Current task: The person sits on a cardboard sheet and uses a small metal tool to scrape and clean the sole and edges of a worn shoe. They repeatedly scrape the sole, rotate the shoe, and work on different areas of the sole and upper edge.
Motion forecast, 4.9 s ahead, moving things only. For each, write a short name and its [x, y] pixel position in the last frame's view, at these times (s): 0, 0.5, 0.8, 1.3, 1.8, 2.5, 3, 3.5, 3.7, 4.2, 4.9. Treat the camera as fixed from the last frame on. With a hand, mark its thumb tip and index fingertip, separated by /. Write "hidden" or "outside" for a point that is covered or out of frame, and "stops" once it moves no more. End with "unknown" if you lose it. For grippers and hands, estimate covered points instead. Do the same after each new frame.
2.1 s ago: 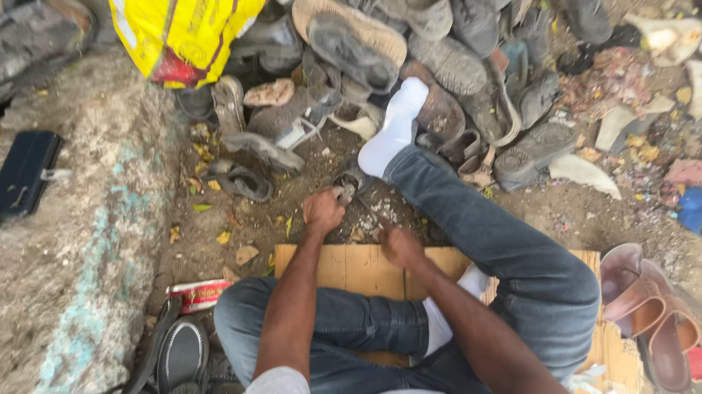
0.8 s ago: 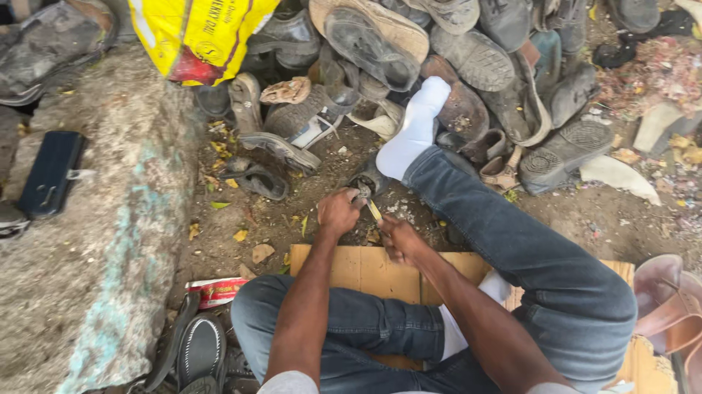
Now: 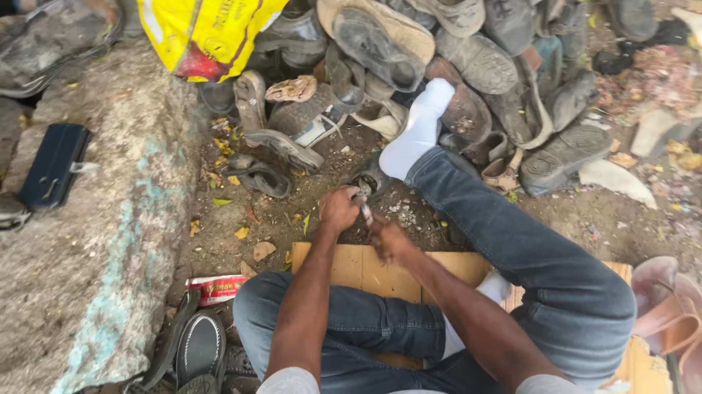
worn grey shoe: [370, 180] [367, 183] [366, 187] [364, 190] [363, 188] [375, 189] [381, 194] [376, 200] [375, 195] [374, 200] [366, 205]
small metal knife: [367, 216] [360, 239] [361, 231] [361, 231] [368, 234] [376, 238] [375, 241] [387, 235] [386, 232] [384, 229] [369, 239]
strip of grey shoe leather: hidden hidden hidden hidden hidden hidden hidden hidden [369, 209] [362, 226] [337, 242]
left hand: [364, 201]/[358, 193] [363, 200]/[358, 191] [358, 209]/[351, 205] [358, 211]/[352, 209] [364, 211]/[360, 206] [364, 208]/[356, 204] [367, 214]/[362, 198] [361, 224]/[361, 204] [360, 234]/[363, 211] [349, 259]/[352, 234] [324, 279]/[324, 257]
right hand: [370, 228]/[368, 223] [361, 248]/[356, 245] [365, 243]/[358, 241] [363, 234]/[359, 229] [369, 241]/[365, 234] [379, 254]/[376, 239] [378, 256]/[372, 247] [388, 247]/[382, 248] [386, 242]/[380, 241] [383, 239]/[377, 235] [371, 249]/[370, 240]

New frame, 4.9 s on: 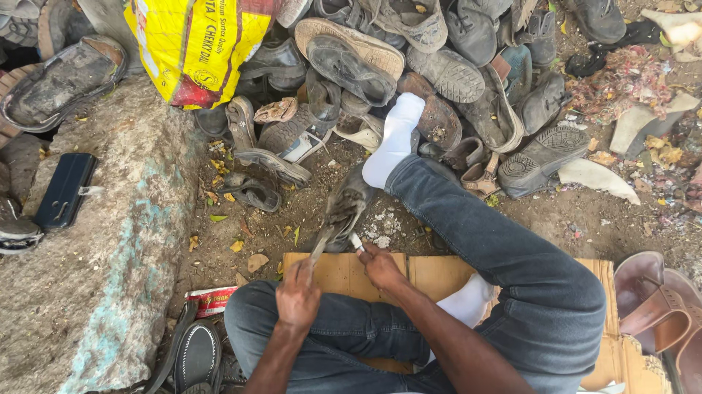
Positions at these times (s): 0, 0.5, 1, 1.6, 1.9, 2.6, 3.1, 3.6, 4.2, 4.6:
worn grey shoe: [347, 208] [334, 200] [338, 228] [341, 197] [339, 191] [337, 200] [346, 195] [344, 189] [352, 186] [353, 178]
small metal knife: [358, 243] [350, 242] [355, 263] [357, 242] [355, 241] [358, 238] [368, 239] [362, 233] [370, 246] [376, 247]
strip of grey shoe leather: [320, 244] [329, 254] [305, 221] [314, 184] [323, 193] hidden hidden hidden hidden hidden
left hand: [308, 280]/[307, 259] [325, 286]/[328, 267] [287, 223]/[282, 219] [332, 208]/[317, 211] [326, 205]/[318, 203] [532, 194]/[545, 164] [361, 221]/[354, 219] [353, 206]/[347, 210] [367, 207]/[362, 209] [374, 198]/[374, 202]
right hand: [359, 253]/[360, 244] [348, 245]/[352, 238] [358, 273]/[357, 267] [358, 251]/[357, 242] [360, 258]/[358, 256] [365, 255]/[363, 254] [363, 247]/[360, 245] [360, 241]/[361, 239] [368, 252]/[371, 247] [373, 253]/[376, 250]

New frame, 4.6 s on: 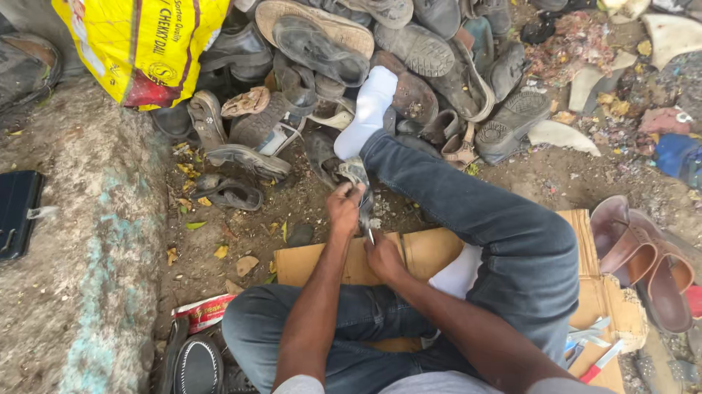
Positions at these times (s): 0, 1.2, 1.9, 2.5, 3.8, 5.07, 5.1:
worn grey shoe: [338, 167] [333, 158] [334, 163] [320, 195] stops
small metal knife: [370, 233] [376, 205] [375, 209] [380, 199] [383, 201] [384, 195] [385, 194]
left hand: [362, 184]/[362, 188] [372, 173]/[367, 172] [361, 194]/[355, 183] [354, 190]/[356, 185] [366, 191]/[360, 186] [366, 196]/[363, 194] [365, 194]/[362, 192]
right hand: [368, 240]/[369, 236] [377, 217]/[378, 222] [377, 225]/[380, 225] [384, 213]/[389, 204] [387, 218]/[391, 209] [387, 204]/[387, 193] [386, 203]/[386, 193]

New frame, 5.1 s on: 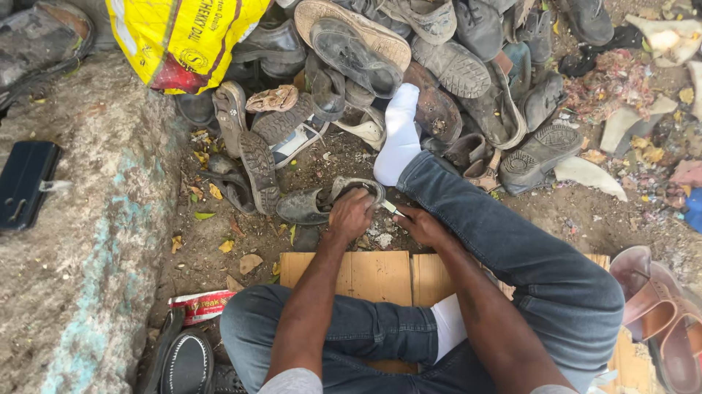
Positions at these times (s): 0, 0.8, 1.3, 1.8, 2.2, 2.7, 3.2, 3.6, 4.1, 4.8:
small metal knife: [393, 209] [382, 210] [379, 210] [375, 223] [381, 224] [377, 220] [373, 224] [367, 223] [362, 216] [345, 255]
left hand: [374, 207]/[370, 205] [370, 192]/[364, 189] [370, 190]/[363, 186] [369, 188]/[362, 185] [365, 187]/[356, 185] [361, 183]/[351, 184] [362, 197]/[355, 195] [359, 193]/[352, 193] [356, 193]/[349, 191] [351, 191]/[345, 189]
right hand: [393, 219]/[394, 208] [385, 219]/[384, 218] [380, 225]/[383, 221] [372, 227]/[374, 223] [376, 227]/[377, 222] [375, 220]/[377, 211] [372, 226]/[373, 216] [366, 229]/[367, 217] [360, 233]/[360, 228] [354, 270]/[353, 259]

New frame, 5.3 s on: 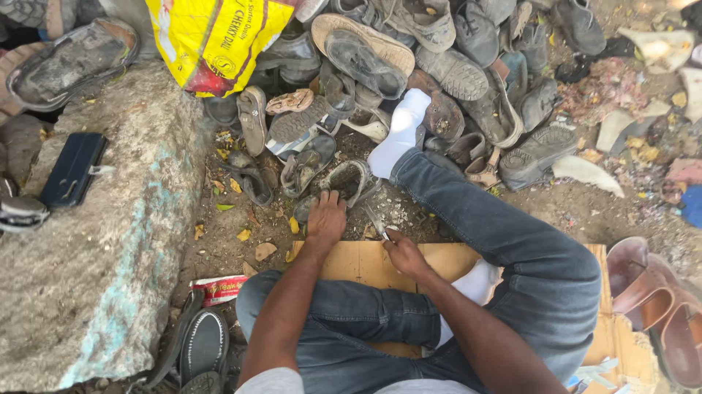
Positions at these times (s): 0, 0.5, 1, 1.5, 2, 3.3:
worn grey shoe: [341, 187] [353, 192] [361, 194] [361, 194] [361, 197] [374, 203]
small metal knife: [380, 228] [383, 215] [388, 213] [386, 224] [385, 223] [377, 270]
left hand: [341, 211]/[340, 204] [359, 213]/[356, 209] [369, 213]/[365, 211] [368, 212]/[364, 207] [367, 212]/[366, 211] [381, 211]/[380, 214]
right hand: [386, 242]/[386, 232] [386, 233]/[389, 219] [382, 216]/[385, 209] [390, 238]/[391, 222] [385, 236]/[387, 223] [375, 281]/[377, 277]

